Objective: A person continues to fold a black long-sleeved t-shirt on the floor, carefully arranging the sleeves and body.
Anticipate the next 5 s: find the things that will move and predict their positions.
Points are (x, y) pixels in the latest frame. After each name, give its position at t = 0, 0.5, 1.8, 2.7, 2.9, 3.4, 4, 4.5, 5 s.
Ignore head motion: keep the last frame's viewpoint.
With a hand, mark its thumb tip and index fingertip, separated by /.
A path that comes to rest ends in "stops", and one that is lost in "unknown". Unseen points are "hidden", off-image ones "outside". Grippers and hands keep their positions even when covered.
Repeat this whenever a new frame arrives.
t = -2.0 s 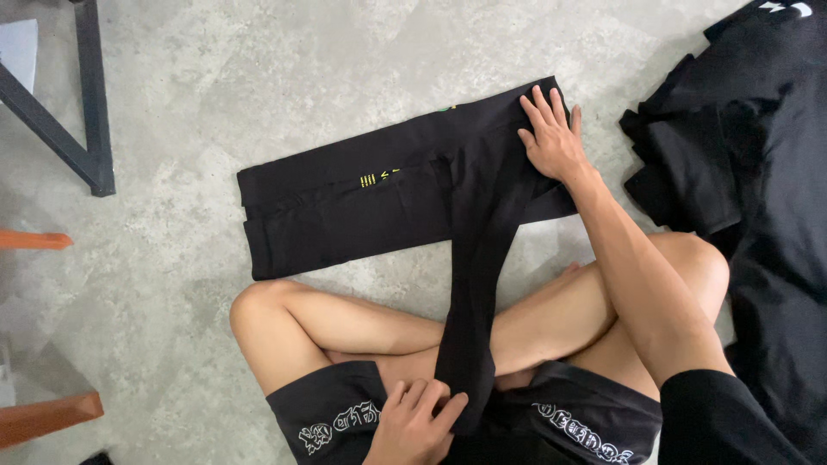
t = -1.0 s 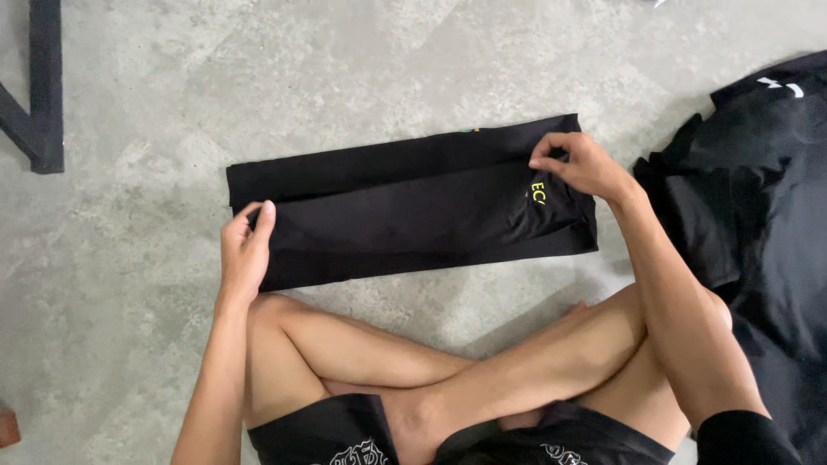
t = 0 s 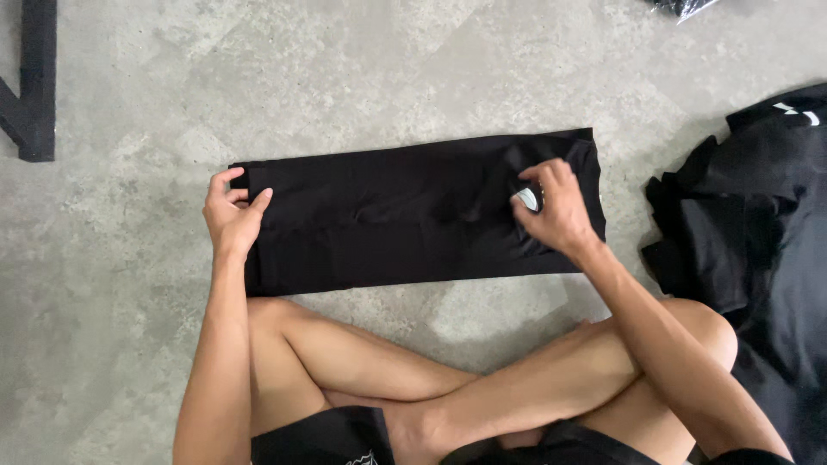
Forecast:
left hand: (267, 191)/(241, 172) (257, 177)/(230, 158) (487, 238)/(486, 236) (364, 227)/(388, 200) (313, 218)/(332, 191) (311, 210)/(321, 183) (273, 214)/(290, 173) (284, 232)/(284, 181) (347, 204)/(325, 163)
right hand: (513, 196)/(523, 174) (480, 224)/(478, 215) (556, 146)/(570, 147) (432, 244)/(432, 202) (433, 233)/(428, 210) (418, 235)/(421, 210) (427, 225)/(421, 215) (445, 219)/(445, 191) (440, 197)/(459, 159)

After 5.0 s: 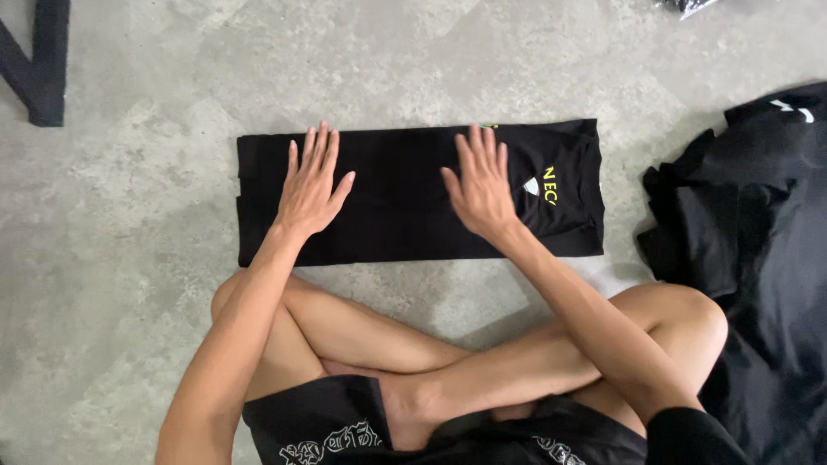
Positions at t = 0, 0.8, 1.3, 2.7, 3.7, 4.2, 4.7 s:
left hand: (353, 177)/(332, 137) (523, 231)/(523, 185) (503, 195)/(510, 163) (347, 194)/(321, 144) (272, 175)/(263, 142) stops
right hand: (443, 174)/(464, 139) (565, 136)/(577, 136) (552, 140)/(564, 118) (539, 151)/(563, 116) (392, 260)/(374, 250) (419, 238)/(413, 256) (418, 245)/(416, 232)

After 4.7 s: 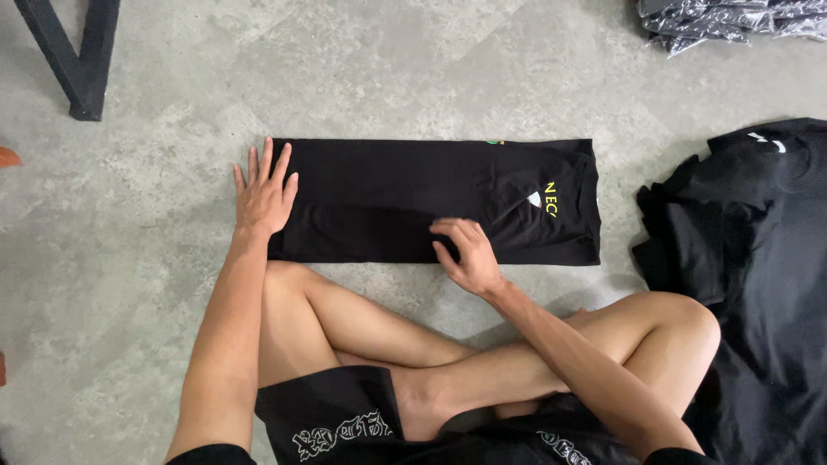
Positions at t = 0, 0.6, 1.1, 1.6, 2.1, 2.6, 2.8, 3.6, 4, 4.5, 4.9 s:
black long-sleeved t-shirt with yellow lettering: (434, 201) (433, 198) (432, 196) (429, 200) (424, 199) (427, 198) (432, 196) (432, 198) (440, 200) (443, 195) (466, 195)
left hand: (295, 176)/(288, 146) (308, 203)/(302, 163) (309, 205)/(306, 162) (292, 210)/(315, 172) (294, 205)/(312, 171) (312, 191)/(295, 158) (313, 197)/(295, 158) (267, 189)/(243, 192) (287, 188)/(271, 200) (318, 179)/(308, 160) (396, 186)/(395, 167)
right hand: (431, 244)/(429, 232) (560, 160)/(568, 149) (564, 165)/(577, 141) (573, 172)/(566, 150) (633, 158)/(627, 140) (576, 167)/(576, 137) (588, 168)/(590, 140) (538, 190)/(546, 168) (313, 204)/(304, 176) (312, 157)/(316, 145) (410, 181)/(398, 181)

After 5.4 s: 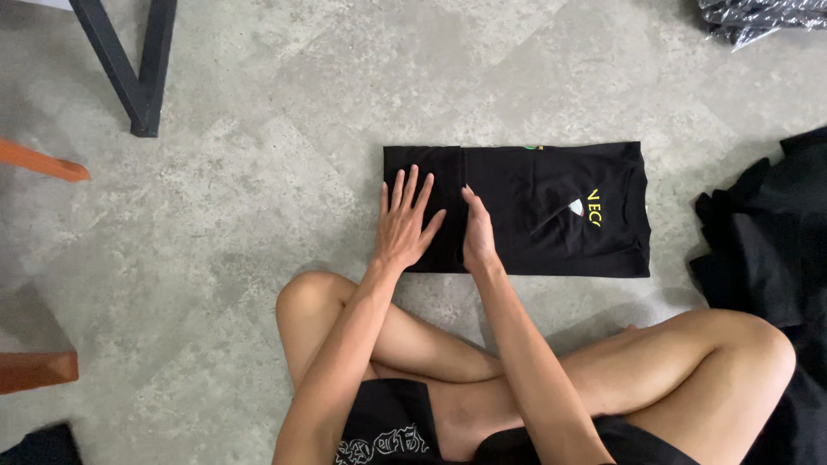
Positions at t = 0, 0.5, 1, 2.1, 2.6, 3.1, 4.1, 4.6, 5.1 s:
black long-sleeved t-shirt with yellow lettering: (516, 211) (516, 208) (515, 205) (515, 209) (516, 211) (571, 201) (591, 204) (599, 207) (508, 216)
left hand: (444, 211)/(432, 175) (419, 198)/(406, 168) (423, 207)/(401, 176) (430, 260)/(427, 206) (403, 206)/(385, 184) (586, 201)/(548, 161) (596, 279)/(614, 235) (581, 279)/(596, 213) (374, 211)/(359, 197)
right hand: (461, 194)/(457, 175) (431, 215)/(443, 182) (436, 172)/(443, 138) (429, 235)/(444, 194) (425, 227)/(454, 186) (574, 168)/(556, 156) (622, 225)/(631, 185) (605, 214)/(618, 157) (421, 223)/(422, 205)

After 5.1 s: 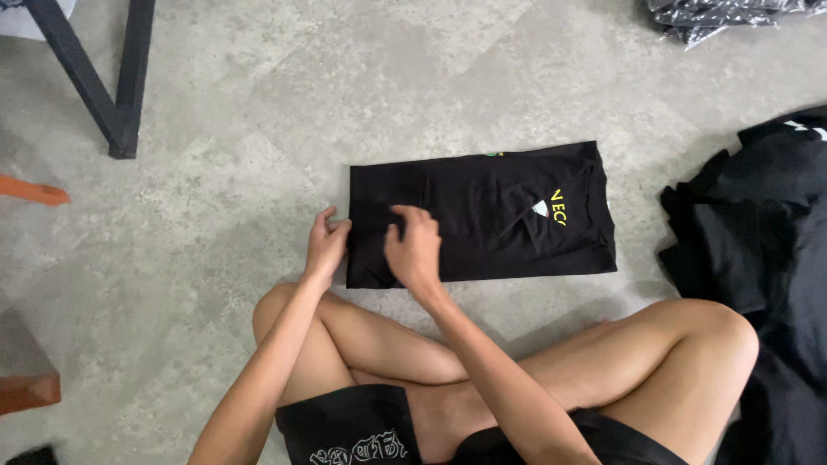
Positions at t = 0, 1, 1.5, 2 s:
black long-sleeved t-shirt with yellow lettering: (479, 217) (467, 215) (461, 212) (420, 217)
left hand: (350, 218)/(336, 206) (398, 168)/(396, 164) (390, 166)/(400, 160) (235, 157)/(244, 151)
right hand: (394, 228)/(394, 209) (394, 250)/(414, 236) (381, 251)/(396, 236) (282, 251)/(286, 240)

